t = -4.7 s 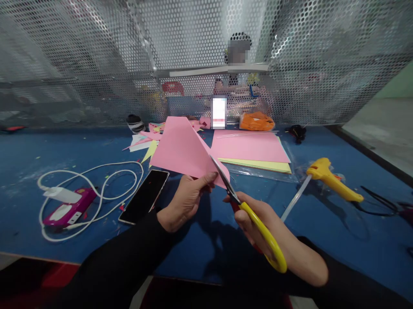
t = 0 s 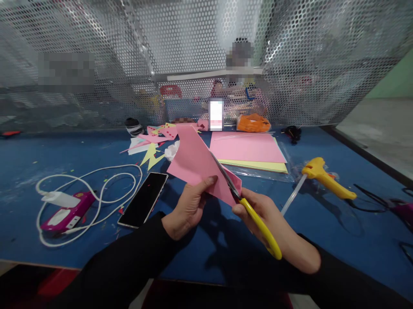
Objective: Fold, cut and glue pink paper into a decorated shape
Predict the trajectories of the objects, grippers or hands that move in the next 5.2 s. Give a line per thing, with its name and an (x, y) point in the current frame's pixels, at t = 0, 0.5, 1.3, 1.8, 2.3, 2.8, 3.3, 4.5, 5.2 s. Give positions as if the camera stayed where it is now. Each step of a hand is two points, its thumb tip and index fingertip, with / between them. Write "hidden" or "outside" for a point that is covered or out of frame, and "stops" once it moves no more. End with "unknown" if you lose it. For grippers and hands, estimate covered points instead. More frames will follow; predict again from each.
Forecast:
scissors with yellow and red handles: (241, 200) (249, 201) (251, 217) (246, 231) (245, 234) (245, 235) (242, 233) (239, 232) (238, 231)
folded pink paper: (195, 161) (202, 172) (192, 194) (191, 212) (190, 214) (189, 215) (189, 219) (183, 221) (185, 222)
left hand: (219, 175)/(213, 176) (174, 173)/(168, 165) (183, 181)/(187, 176) (185, 195)/(190, 189) (183, 197)/(186, 188) (183, 195)/(188, 191) (186, 200)/(188, 198) (190, 203)/(190, 207) (192, 204)/(194, 207)
right hand: (228, 206)/(233, 208) (234, 210)/(241, 212) (241, 238)/(235, 218) (240, 259)/(228, 229) (238, 246)/(229, 240) (238, 252)/(233, 242) (229, 251)/(230, 236) (225, 248)/(231, 234) (230, 228)/(241, 250)

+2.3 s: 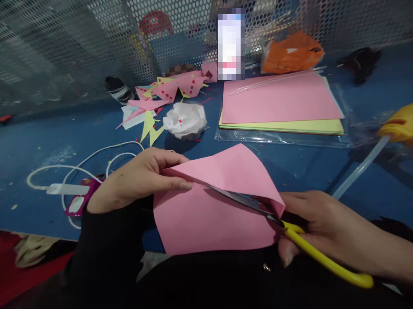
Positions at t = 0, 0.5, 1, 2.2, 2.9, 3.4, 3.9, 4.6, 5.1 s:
scissors with yellow and red handles: (283, 226) (281, 225) (280, 227) (276, 227) (275, 227) (274, 222) (274, 227) (273, 218) (273, 220)
folded pink paper: (208, 210) (207, 212) (208, 216) (200, 218) (203, 219) (204, 210) (206, 214) (206, 203) (207, 209)
left hand: (196, 189)/(197, 174) (196, 187)/(200, 177) (200, 191)/(202, 187) (206, 195)/(205, 196) (209, 196)/(212, 196) (206, 185)/(208, 189) (208, 189)/(212, 193) (205, 176)/(208, 183) (209, 180)/(217, 182)
right hand: (272, 238)/(260, 232) (271, 243)/(264, 233) (264, 250)/(261, 228) (260, 250)/(261, 224) (270, 234)/(276, 242) (258, 245)/(271, 227) (268, 234)/(271, 233) (261, 239)/(267, 217) (258, 241)/(261, 216)

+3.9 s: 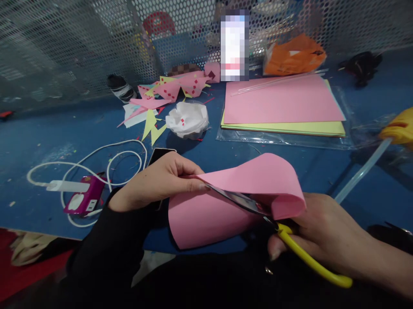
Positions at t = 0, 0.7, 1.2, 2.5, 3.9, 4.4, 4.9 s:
scissors with yellow and red handles: (276, 227) (276, 218) (275, 220) (276, 217) hidden (283, 176) (272, 188)
folded pink paper: (208, 213) (209, 202) (210, 208) (215, 216) (249, 192) (200, 189) (215, 193)
pink paper offcut: hidden hidden hidden (259, 176) (264, 125) stops
left hand: (211, 188)/(214, 192) (208, 174)/(210, 182) (211, 178)/(220, 181) (218, 179)/(220, 184) (255, 191)/(252, 173) (195, 176)/(188, 172) (200, 185)/(192, 181)
right hand: (271, 234)/(273, 233) (263, 239)/(269, 217) (260, 241)/(263, 216) (259, 230)/(260, 214) unknown

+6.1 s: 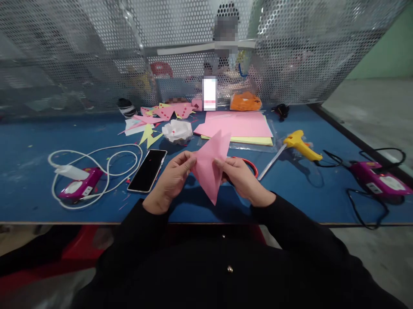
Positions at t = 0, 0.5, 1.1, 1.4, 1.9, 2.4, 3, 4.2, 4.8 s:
scissors with yellow and red handles: (245, 166) (245, 166) (245, 166) (229, 163) (224, 168) (244, 141) (248, 139) stops
folded pink paper: (210, 166) (200, 151) (205, 170) (196, 169) (192, 174) (202, 179) (210, 178) (206, 176) (206, 176)
left hand: (200, 158)/(193, 164) (185, 141)/(180, 146) (201, 159)/(195, 160) (193, 160)/(187, 161) (190, 165)/(185, 165) (200, 171)/(194, 172) (203, 170)/(203, 166) (198, 183)/(194, 190) (198, 184)/(192, 191)
right hand: (213, 158)/(215, 171) (219, 154)/(211, 161) (217, 177)/(215, 172) (237, 175)/(237, 169) (233, 174)/(231, 167) (251, 144)/(250, 139) (213, 193)/(203, 183) (216, 183)/(223, 187) (215, 183)/(222, 186)

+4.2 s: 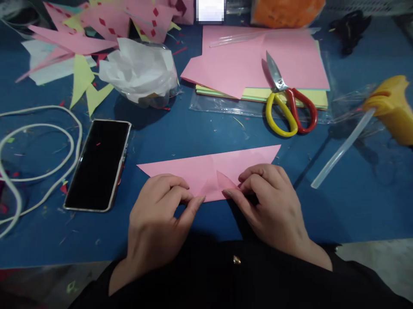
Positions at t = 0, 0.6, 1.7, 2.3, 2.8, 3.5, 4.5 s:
left hand: (197, 190)/(191, 203) (197, 189)/(188, 203) (199, 191)/(189, 205) (199, 190)/(188, 206) (200, 190)/(189, 200) (212, 205)/(222, 183) (223, 225)/(222, 185)
right hand: (228, 187)/(241, 193) (226, 184)/(240, 192) (227, 183)/(239, 191) (226, 182)/(239, 190) (227, 182)/(239, 189) (229, 177)/(237, 180) (216, 247)/(219, 196)

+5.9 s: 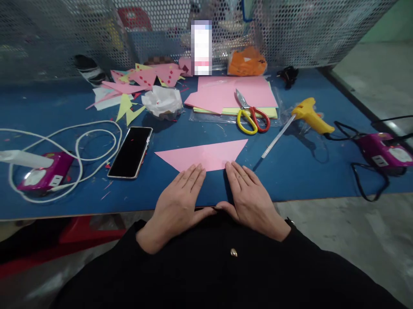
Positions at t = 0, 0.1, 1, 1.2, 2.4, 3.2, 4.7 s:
scissors with yellow and red handles: (248, 112) (248, 112) (248, 112) (248, 112) (248, 112) (244, 113) (219, 128)
folded pink paper: (203, 156) (202, 157) (207, 149) (199, 118) (185, 109) (173, 108) (170, 107)
left hand: (216, 210)/(204, 172) (209, 211)/(198, 172) (203, 131)/(196, 133) (157, 80)/(172, 101) (202, 119)/(197, 122) (185, 115)/(183, 118) (186, 117)/(185, 126)
right hand: (215, 202)/(225, 166) (215, 201)/(225, 166) (214, 155)/(212, 159) (227, 124)/(224, 131) (205, 116)/(211, 121) (250, 127)/(250, 119) (207, 139)/(208, 124)

